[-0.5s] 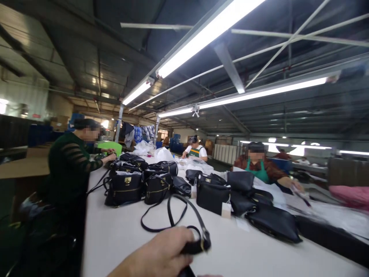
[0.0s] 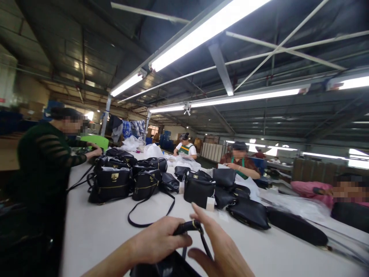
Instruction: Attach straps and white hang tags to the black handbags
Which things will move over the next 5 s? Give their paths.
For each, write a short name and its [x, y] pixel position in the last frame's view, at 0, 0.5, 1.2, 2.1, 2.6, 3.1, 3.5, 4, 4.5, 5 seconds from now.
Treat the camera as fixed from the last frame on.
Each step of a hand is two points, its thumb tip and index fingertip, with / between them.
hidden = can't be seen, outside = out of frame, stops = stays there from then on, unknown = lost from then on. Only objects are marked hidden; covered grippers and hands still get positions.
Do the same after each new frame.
black handbag with gold lock and long strap: [164, 268] outside outside outside outside outside outside outside outside [171, 273]
left hand: [188, 244]/[186, 247] [179, 263]/[174, 244] outside outside outside outside outside [209, 259]/[212, 257] [193, 230]/[197, 232] [192, 261]/[189, 260]
right hand: [197, 243]/[193, 212] outside/[205, 249] outside outside outside outside [250, 225]/[249, 220] [216, 196]/[224, 198] [186, 206]/[188, 198] [201, 191]/[197, 178]

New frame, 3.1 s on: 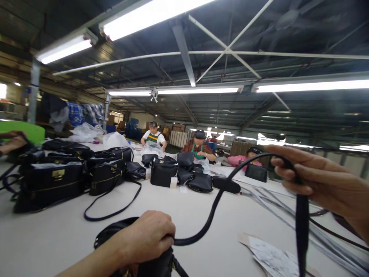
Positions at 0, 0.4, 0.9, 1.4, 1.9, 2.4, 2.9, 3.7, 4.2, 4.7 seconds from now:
black handbag with gold lock and long strap: [138, 260] [137, 257] [134, 249] [125, 256] [128, 249] [124, 256] [130, 249] [117, 243] [123, 247] [127, 244]
left hand: [169, 240]/[169, 251] [170, 237]/[180, 232] [164, 225]/[166, 223] [151, 207]/[154, 208] [151, 231]/[148, 232] [143, 206]/[145, 210] [147, 185]/[153, 186] [124, 164]/[127, 167] [122, 171]/[121, 183] [123, 168]/[118, 179]
right hand: [280, 159]/[263, 152] [192, 190]/[193, 187] [169, 174]/[177, 175] [143, 189]/[147, 182] [157, 172]/[156, 162] [152, 220]/[155, 222] [161, 196]/[160, 198] [110, 194]/[113, 205] [123, 207]/[130, 212] [168, 207]/[166, 216]

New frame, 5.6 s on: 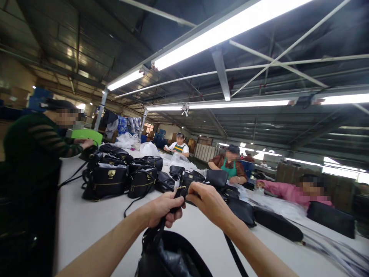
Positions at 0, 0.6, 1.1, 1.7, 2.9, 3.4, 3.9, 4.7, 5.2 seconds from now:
black handbag with gold lock and long strap: [172, 259] [174, 250] [180, 258] [179, 269] outside [170, 276] outside outside outside
left hand: [189, 196]/[183, 206] [190, 190]/[187, 199] [187, 187]/[186, 198] [164, 173]/[161, 181] [150, 174]/[148, 184] [174, 185]/[166, 190] [196, 266]/[189, 263] [193, 263]/[185, 262] unknown
right hand: [187, 195]/[189, 197] [193, 195]/[194, 202] [179, 197]/[188, 202] [205, 257]/[209, 259] unknown

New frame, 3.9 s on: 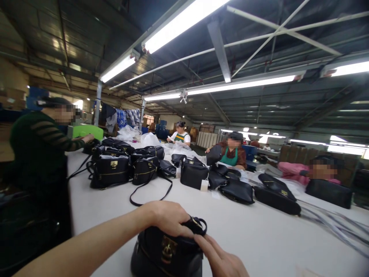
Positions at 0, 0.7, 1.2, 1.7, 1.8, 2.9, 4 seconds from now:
black handbag with gold lock and long strap: [168, 252] [167, 251] [163, 256] [163, 249] [166, 249] [165, 245] [167, 241]
right hand: [211, 261]/[193, 237] [208, 246]/[195, 238] [186, 212]/[187, 213] [184, 220]/[186, 228] [187, 221]/[189, 229] [188, 226]/[185, 225] [182, 226]/[177, 222]

